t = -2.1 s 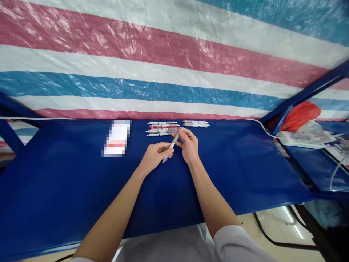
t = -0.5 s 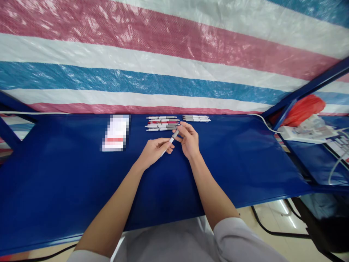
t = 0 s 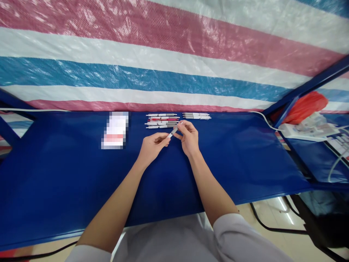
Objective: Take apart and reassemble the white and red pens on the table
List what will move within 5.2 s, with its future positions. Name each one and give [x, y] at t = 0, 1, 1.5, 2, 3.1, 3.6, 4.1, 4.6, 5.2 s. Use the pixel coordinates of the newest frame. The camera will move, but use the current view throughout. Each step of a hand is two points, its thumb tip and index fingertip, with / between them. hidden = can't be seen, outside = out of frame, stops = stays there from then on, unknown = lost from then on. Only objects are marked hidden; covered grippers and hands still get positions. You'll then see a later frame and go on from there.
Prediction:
white pen barrel: [167, 138] [167, 142] [168, 139] [167, 141] [165, 140] [165, 141] [165, 141] [163, 140] [159, 134]
gray pen grip section: [175, 130] [175, 130] [175, 130] [175, 131] [173, 130] [176, 129] [179, 126] [184, 118] [174, 127]
black ink refill: hidden hidden hidden hidden hidden hidden [172, 136] [173, 132] [163, 130]
left hand: [171, 139]/[170, 136] [172, 140]/[173, 139] [172, 140]/[171, 137] [173, 142]/[171, 137] [170, 139]/[170, 136] [171, 139]/[172, 136] [171, 141]/[172, 139] [169, 140]/[170, 138] [163, 134]/[163, 131]
right hand: [179, 125]/[181, 123] [179, 124]/[181, 121] [179, 125]/[181, 121] [178, 126]/[181, 124] [175, 128]/[178, 122] [179, 125]/[180, 119] [183, 122]/[185, 115] [190, 111]/[191, 105] [174, 130]/[168, 128]

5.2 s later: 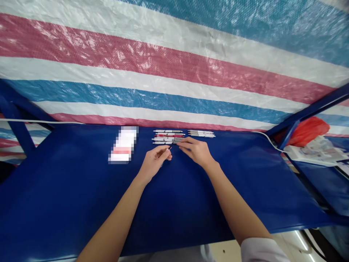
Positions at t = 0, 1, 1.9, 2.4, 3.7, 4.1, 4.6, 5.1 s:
black ink refill: [171, 146] [171, 144] [174, 150] [175, 151] [179, 154] [177, 152] stops
left hand: [171, 151]/[171, 148] [170, 150]/[170, 147] [170, 156]/[168, 152] [173, 157]/[171, 155] [169, 149]/[165, 146] [168, 148]/[164, 144] [170, 153]/[166, 152] [170, 155]/[164, 155]

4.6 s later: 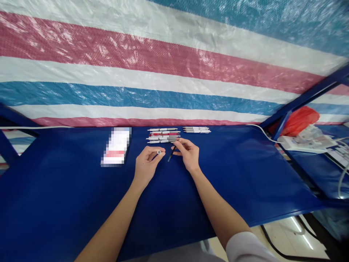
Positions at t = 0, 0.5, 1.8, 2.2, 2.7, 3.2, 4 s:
white pen barrel: [158, 153] [157, 153] [159, 155] [158, 154] [158, 157] [161, 160] [160, 153]
black ink refill: [172, 152] [171, 153] [175, 152] [174, 153] [172, 152] [172, 138] [165, 145]
left hand: [164, 152]/[161, 152] [165, 154]/[159, 155] [162, 151]/[157, 148] [160, 150]/[159, 144] [161, 151]/[163, 145] [165, 154]/[170, 153] [164, 153]/[166, 151]
right hand: [176, 142]/[176, 140] [175, 143]/[173, 141] [181, 146]/[178, 142] [183, 140]/[180, 138] [181, 142]/[178, 137] [179, 126]/[178, 123] [165, 140]/[165, 140]

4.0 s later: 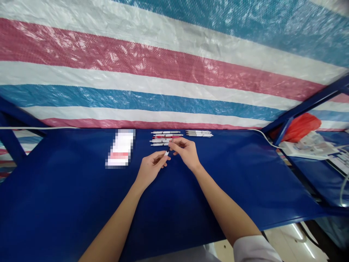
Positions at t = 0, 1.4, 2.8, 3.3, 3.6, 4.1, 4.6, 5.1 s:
gray pen grip section: hidden [178, 151] [183, 144] [187, 143] stops
right hand: [169, 143]/[170, 143] [181, 151]/[175, 148] [186, 139]/[190, 138] [192, 138]/[198, 140] [189, 139]/[195, 141] [192, 139]/[197, 141] stops

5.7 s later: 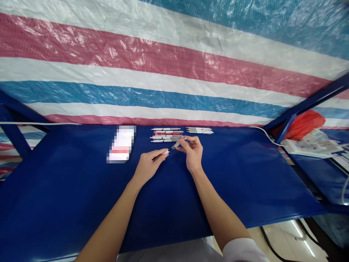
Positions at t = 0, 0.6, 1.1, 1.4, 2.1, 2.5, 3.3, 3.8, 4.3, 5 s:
white pen barrel: [162, 154] [166, 158] [169, 152] [169, 153] [168, 153] [170, 153] stops
left hand: [167, 155]/[168, 149] [169, 157]/[172, 153] [173, 151]/[173, 147] [172, 152]/[173, 155] [170, 151]/[172, 158] [172, 154]/[174, 156] [173, 154]/[174, 162] [171, 154]/[173, 157] [173, 156]/[174, 155] [175, 156]/[176, 156]

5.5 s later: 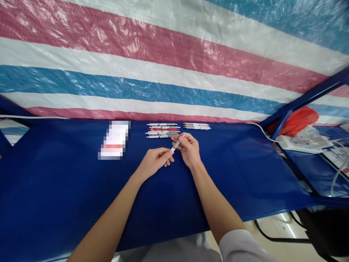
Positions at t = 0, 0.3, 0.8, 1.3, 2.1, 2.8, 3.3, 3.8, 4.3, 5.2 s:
white pen barrel: [168, 156] [167, 150] [168, 159] [165, 156] [164, 158] [167, 151] [167, 148] [160, 146] [158, 142] [186, 134]
gray pen grip section: [177, 143] [176, 142] [177, 145] [176, 142] [175, 145] [175, 143] [175, 142] [144, 130] [136, 139] [172, 137]
left hand: [173, 152]/[174, 157] [171, 151]/[171, 151] [173, 157]/[176, 156] [171, 154]/[173, 153] [170, 155]/[173, 155] [171, 153]/[172, 155] [169, 150]/[170, 146] [160, 141]/[159, 140] [158, 140]/[154, 138] [164, 151]/[165, 142]
right hand: [179, 137]/[180, 136] [179, 136]/[181, 133] [178, 138]/[182, 140] [181, 137]/[179, 133] [180, 137]/[179, 136] [179, 136]/[179, 136] [180, 136]/[180, 136] [184, 134]/[179, 135] [167, 146]/[168, 141] [197, 129]/[195, 129]

